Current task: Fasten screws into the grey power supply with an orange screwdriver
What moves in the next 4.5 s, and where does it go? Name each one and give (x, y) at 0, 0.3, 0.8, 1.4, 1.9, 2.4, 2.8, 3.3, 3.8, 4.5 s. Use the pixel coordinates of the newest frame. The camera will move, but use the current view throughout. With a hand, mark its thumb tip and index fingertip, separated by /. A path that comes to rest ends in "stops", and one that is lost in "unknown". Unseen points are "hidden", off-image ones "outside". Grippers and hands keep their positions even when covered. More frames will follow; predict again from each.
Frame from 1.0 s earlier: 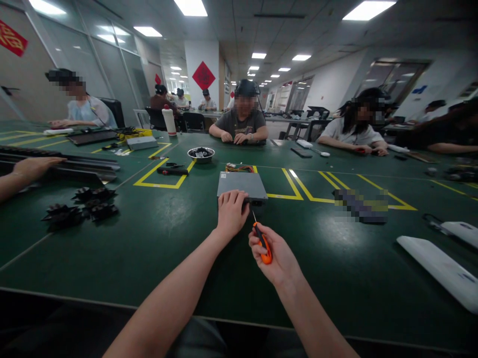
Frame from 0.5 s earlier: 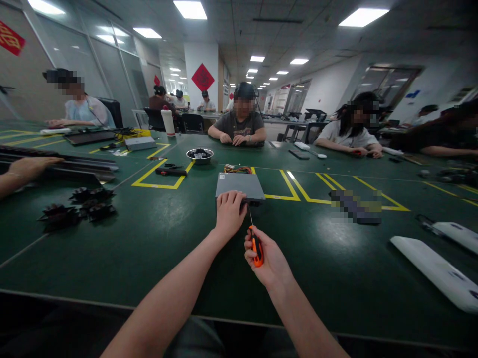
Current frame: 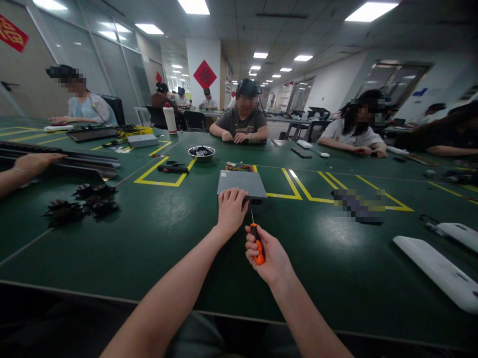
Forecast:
orange and black screwdriver: (256, 240) (269, 247) (271, 242) (270, 240) (269, 237) (278, 226) (277, 230) (282, 226) (276, 231) (281, 228)
left hand: (246, 202)/(247, 195) (246, 202)/(248, 195) (243, 203)/(249, 195) (242, 203)/(249, 196) (241, 203)/(248, 196) (242, 203)/(249, 195) (253, 208)/(254, 195) (259, 207)/(261, 192) stops
right hand: (255, 228)/(248, 227) (269, 235)/(262, 235) (270, 232)/(264, 231) (267, 230)/(267, 230) (268, 228)/(263, 226) (275, 235)/(273, 222) (280, 245)/(272, 233) (283, 241)/(275, 232) (277, 252)/(270, 243) (280, 237)/(277, 235)

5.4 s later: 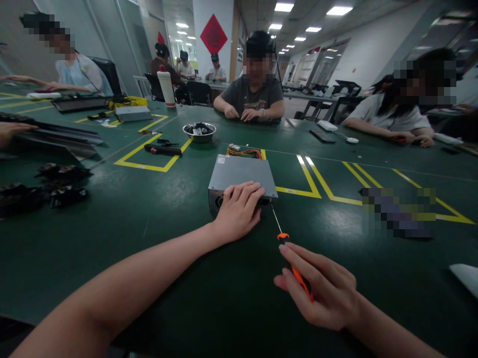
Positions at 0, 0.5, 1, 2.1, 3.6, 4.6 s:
orange and black screwdriver: (290, 256) (286, 253) (285, 253) (285, 257) (274, 265) (275, 265)
left hand: (259, 209)/(264, 191) (256, 207)/(263, 192) (258, 206)/(263, 192) (247, 213)/(255, 187) (247, 208)/(252, 190) (246, 209)/(252, 190)
right hand: (282, 272)/(282, 276) (294, 277)/(277, 266) (286, 268)/(290, 252) (282, 262)/(282, 258) (272, 248)/(271, 250) (275, 249)/(270, 249)

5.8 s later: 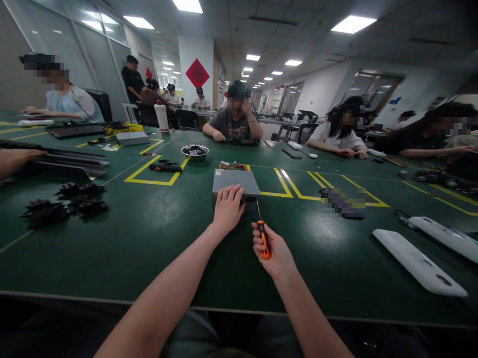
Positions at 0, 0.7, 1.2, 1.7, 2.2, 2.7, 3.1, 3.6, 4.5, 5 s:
left hand: (242, 203)/(245, 190) (244, 204)/(245, 191) (244, 203)/(245, 191) (244, 203)/(245, 191) (244, 204)/(247, 190) (242, 204)/(250, 192) (242, 206)/(251, 191) (242, 204)/(246, 190) (248, 211)/(253, 201) (244, 204)/(247, 195)

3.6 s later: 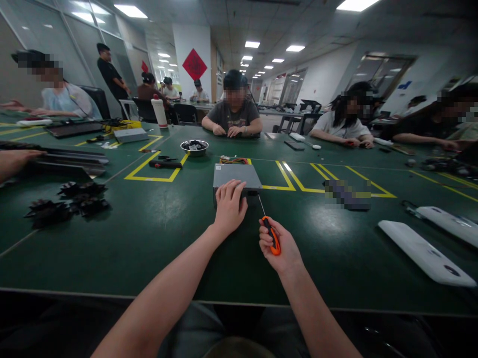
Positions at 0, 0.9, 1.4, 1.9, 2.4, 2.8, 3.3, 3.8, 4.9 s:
left hand: (243, 199)/(246, 185) (250, 206)/(254, 196) (245, 199)/(248, 190) (250, 196)/(255, 201) (249, 192)/(253, 195) (249, 192)/(252, 194) (250, 193)/(252, 193) (251, 194)/(250, 202) (240, 196)/(244, 181)
right hand: (268, 220)/(264, 220) (267, 220)/(262, 218) (268, 221)/(261, 220) (268, 224)/(261, 225) (263, 228)/(259, 229) (262, 228)/(258, 230) (264, 228)/(260, 230) (271, 220)/(266, 221) (269, 221)/(266, 224)

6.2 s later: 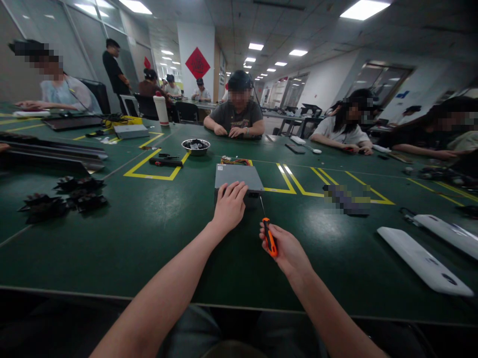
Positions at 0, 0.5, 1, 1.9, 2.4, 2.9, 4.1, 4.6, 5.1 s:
orange and black screwdriver: (268, 233) (275, 218) (274, 223) (279, 224) (278, 224) (278, 225) (278, 226) (279, 221) (276, 223)
left hand: (242, 200)/(250, 188) (243, 201)/(250, 188) (246, 201)/(251, 187) (247, 206)/(258, 197) stops
right hand: (267, 225)/(265, 224) (278, 232)/(271, 218) (275, 237)/(265, 233) (277, 236)/(272, 234) (276, 235)/(272, 235) (275, 238)/(271, 237) (274, 234)/(275, 230) (277, 233)/(276, 230) (278, 230)/(274, 222)

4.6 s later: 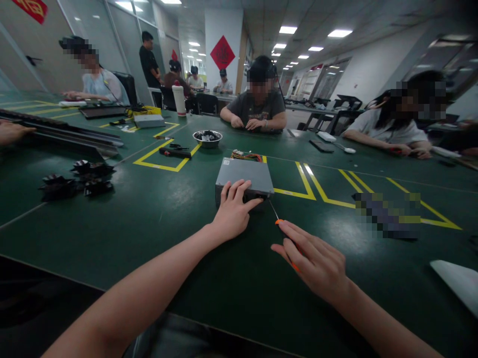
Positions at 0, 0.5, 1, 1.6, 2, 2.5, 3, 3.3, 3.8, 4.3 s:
orange and black screwdriver: (285, 235) (280, 236) (281, 235) (273, 244) (269, 245) (271, 243) (270, 243) (273, 243) (278, 245) (272, 249)
left hand: (245, 211)/(262, 200) (246, 212)/(261, 199) (245, 213)/(261, 200) (244, 210)/(260, 200) (244, 210)/(260, 199) (244, 209)/(260, 199) (243, 208)/(260, 200) (242, 211)/(260, 201) (246, 200)/(256, 188) (244, 201)/(254, 192)
right hand: (281, 249)/(280, 246) (282, 247)/(278, 235) (271, 239)/(282, 236) (271, 233)/(267, 235) (270, 233)/(261, 230) (273, 233)/(267, 228) (270, 233)/(264, 229) (274, 230)/(271, 230) (279, 233)/(276, 232) (274, 236)/(270, 237)

